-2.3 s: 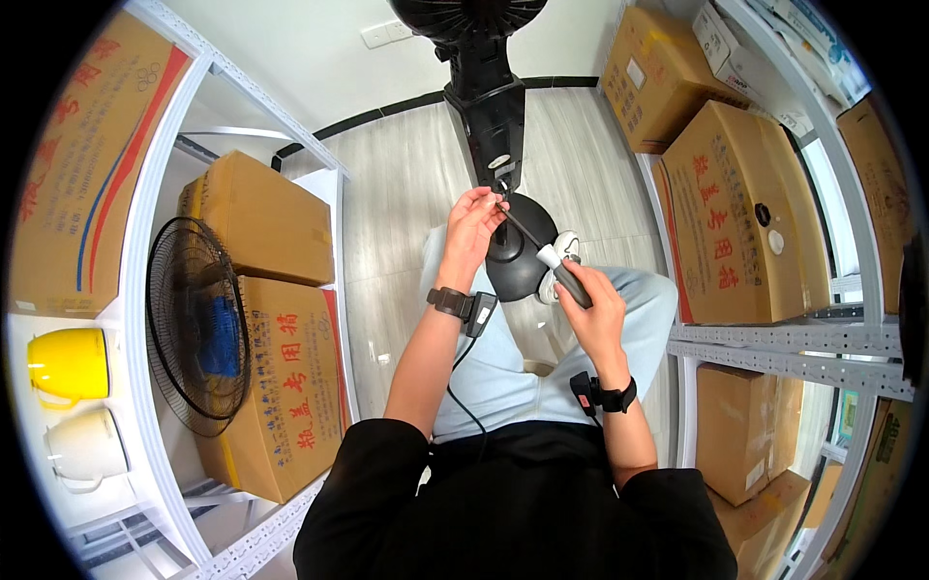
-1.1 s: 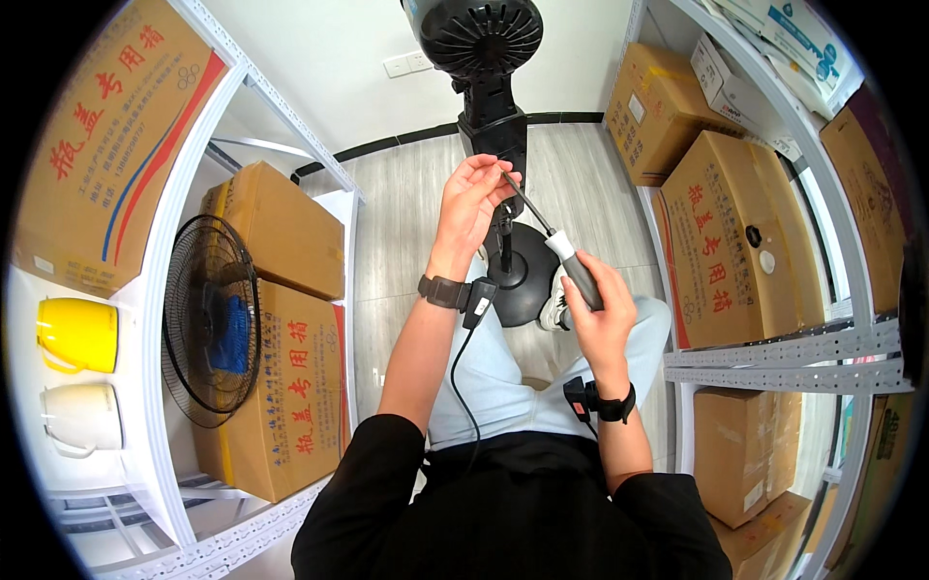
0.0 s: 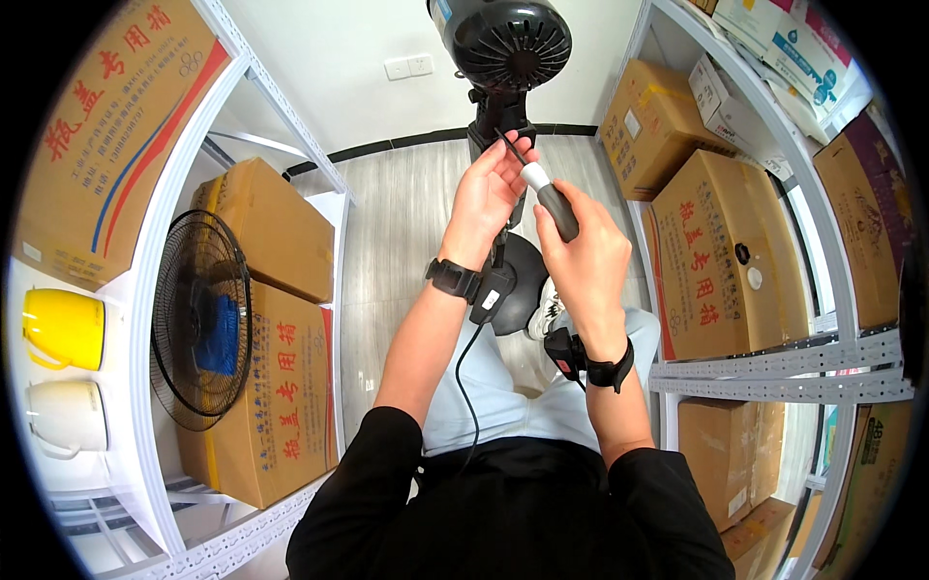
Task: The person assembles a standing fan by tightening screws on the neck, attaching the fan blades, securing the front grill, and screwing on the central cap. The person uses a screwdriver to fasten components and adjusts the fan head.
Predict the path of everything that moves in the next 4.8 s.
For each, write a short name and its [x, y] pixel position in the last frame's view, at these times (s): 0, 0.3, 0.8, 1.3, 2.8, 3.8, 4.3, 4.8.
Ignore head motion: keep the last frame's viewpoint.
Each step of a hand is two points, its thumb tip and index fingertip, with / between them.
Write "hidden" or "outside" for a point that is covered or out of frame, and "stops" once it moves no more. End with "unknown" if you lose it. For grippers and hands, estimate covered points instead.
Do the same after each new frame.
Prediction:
right hand: [544, 211]/[559, 184] [543, 214]/[564, 185] [548, 221]/[570, 197] [549, 219]/[564, 198] [561, 207]/[582, 190] [564, 208]/[572, 196] [560, 217]/[579, 195] [561, 218]/[582, 197]

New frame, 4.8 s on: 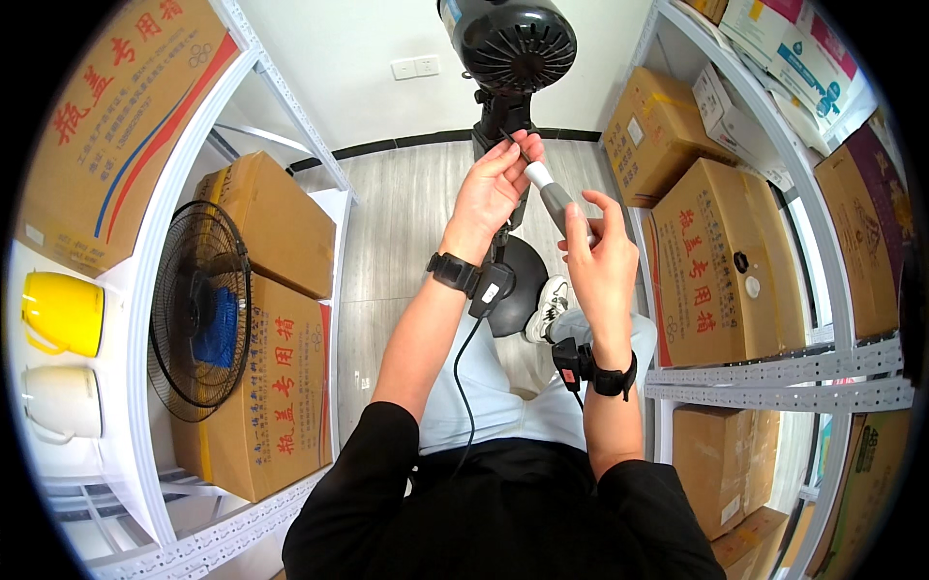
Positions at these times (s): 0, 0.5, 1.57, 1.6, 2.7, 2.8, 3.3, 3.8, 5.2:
gray and white screwdriver: [540, 177] [541, 176] [580, 185] [578, 184] [566, 174] [568, 173] [569, 179] [536, 244] [521, 235]
left hand: [512, 146]/[521, 134] [512, 147]/[520, 134] [531, 136]/[494, 117] [531, 137]/[494, 118] [530, 141]/[493, 121] [530, 141]/[493, 121] [514, 190]/[483, 156] [521, 182]/[490, 169] [520, 181]/[488, 172]
right hand: [562, 220]/[584, 200] [559, 218]/[587, 193] [587, 221]/[605, 194] [585, 219]/[602, 193] [571, 205]/[586, 186] [573, 203]/[589, 184] [575, 212]/[592, 191] [541, 271]/[555, 248] [535, 253]/[533, 251]

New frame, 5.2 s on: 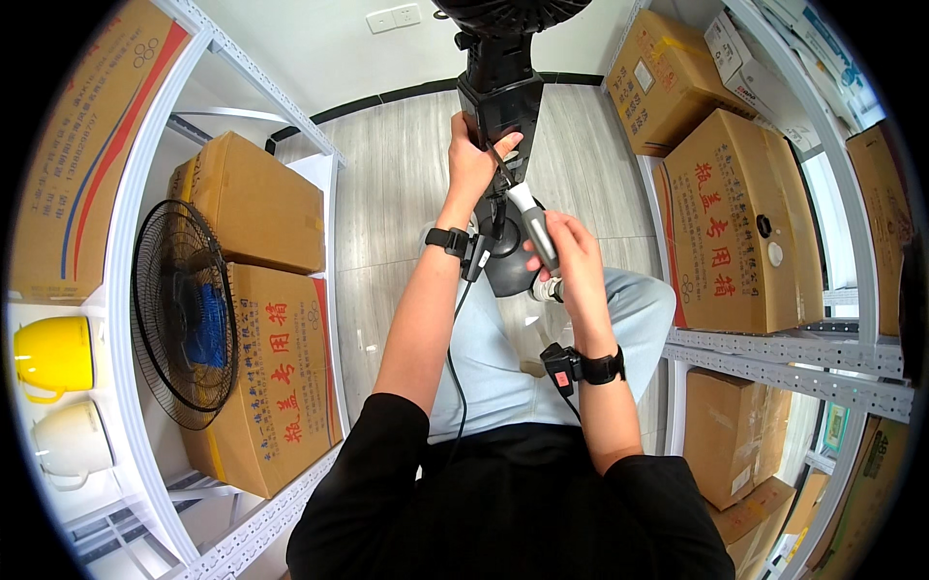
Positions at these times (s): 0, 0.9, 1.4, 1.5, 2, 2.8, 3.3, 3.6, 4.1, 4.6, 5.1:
gray and white screwdriver: [524, 200] [526, 201] [526, 199] [526, 200] [525, 199] [526, 198] [534, 206] [585, 198] [570, 178] stops
right hand: [542, 222]/[540, 217] [533, 233]/[552, 211] [540, 223]/[545, 210] [531, 233]/[553, 204] [535, 228]/[551, 208] [528, 230]/[548, 202] [540, 236]/[558, 213] [586, 228]/[605, 209] [575, 210]/[589, 186] [582, 209]/[590, 183] [574, 202]/[591, 178]

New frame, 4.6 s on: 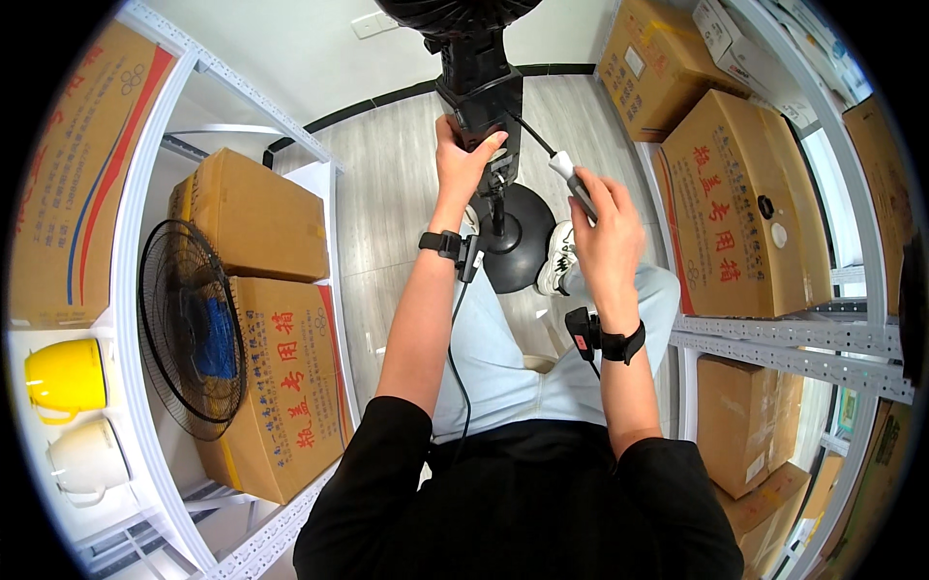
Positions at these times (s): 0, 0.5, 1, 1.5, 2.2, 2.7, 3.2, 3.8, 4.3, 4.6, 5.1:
gray and white screwdriver: [563, 167] [560, 166] [561, 171] [559, 172] [557, 170] [560, 169] [562, 169] [570, 191] [524, 227] [517, 220] [514, 220]
left hand: [503, 134]/[468, 126] [505, 132]/[469, 125] [503, 133]/[468, 125] [503, 134]/[468, 127] [504, 133]/[469, 125] [504, 133]/[469, 125] [505, 133]/[471, 124] [491, 178]/[460, 147] [495, 177]/[468, 150] [497, 176]/[470, 151] [491, 173]/[477, 154]
right hand: [575, 203]/[581, 175] [566, 196]/[581, 170] [571, 190]/[578, 181] [567, 202]/[582, 184] [575, 196]/[588, 181] [572, 203]/[598, 180] [572, 201]/[593, 182] [576, 218]/[584, 209] [532, 252]/[541, 240] [521, 245]/[536, 224] [516, 246]/[531, 226]

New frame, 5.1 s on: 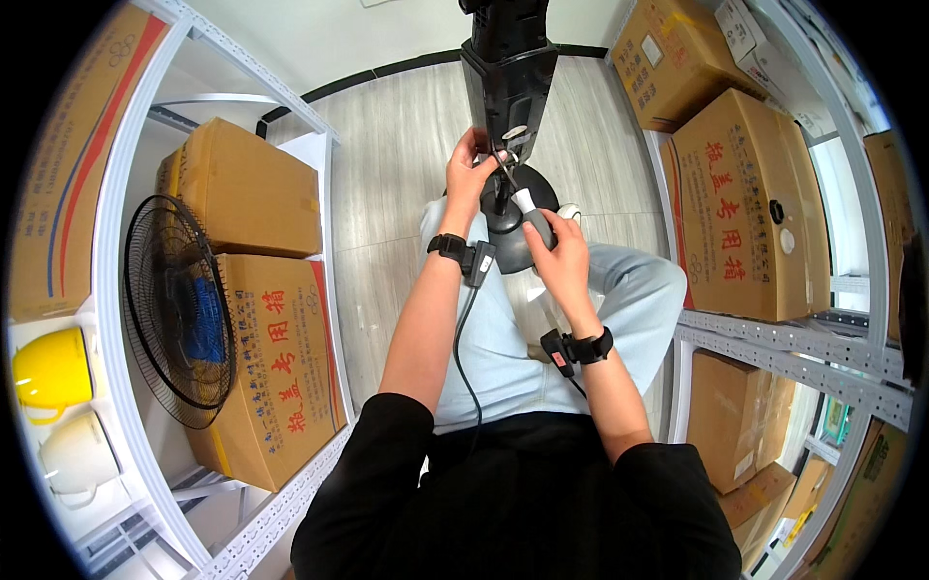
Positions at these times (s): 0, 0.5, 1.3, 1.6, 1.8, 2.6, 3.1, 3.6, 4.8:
gray and white screwdriver: [525, 203] [526, 202] [569, 186] [567, 184] [561, 188] [569, 183] [562, 185] [563, 185] [527, 227]
left hand: [504, 152]/[489, 130] [506, 155]/[484, 126] [502, 153]/[488, 131] [506, 155]/[482, 125] [504, 154]/[486, 130] [504, 153]/[488, 130] [503, 153]/[488, 130] [502, 154]/[486, 130] [479, 156]/[476, 140]
right hand: [527, 230]/[543, 211] [531, 225]/[541, 214] [573, 212]/[587, 194] [569, 212]/[584, 192] [559, 217]/[574, 199] [570, 207]/[585, 188] [569, 200]/[570, 199] [568, 201]/[573, 196] [528, 240]/[532, 235]

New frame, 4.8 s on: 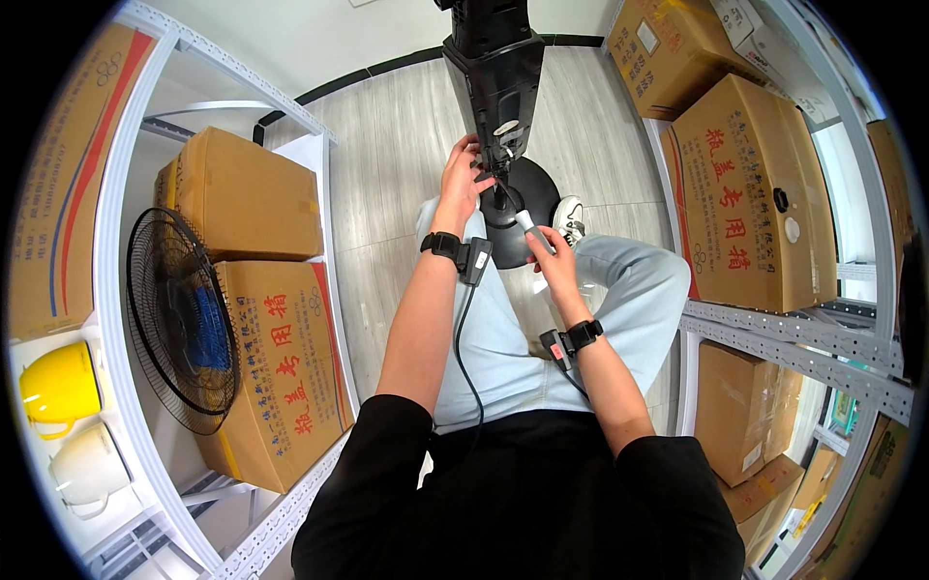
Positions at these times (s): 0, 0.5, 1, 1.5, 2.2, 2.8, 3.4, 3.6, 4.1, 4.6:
gray and white screwdriver: [525, 222] [514, 214] [514, 214] [548, 224] [553, 195] stops
right hand: [527, 235]/[532, 229] [508, 235]/[526, 222] [517, 227]/[519, 226] [545, 239]/[555, 233] [552, 215]/[567, 201] [549, 213]/[565, 201] [547, 212]/[563, 199] [557, 204]/[552, 205] [565, 199]/[555, 209] [568, 201]/[557, 210]

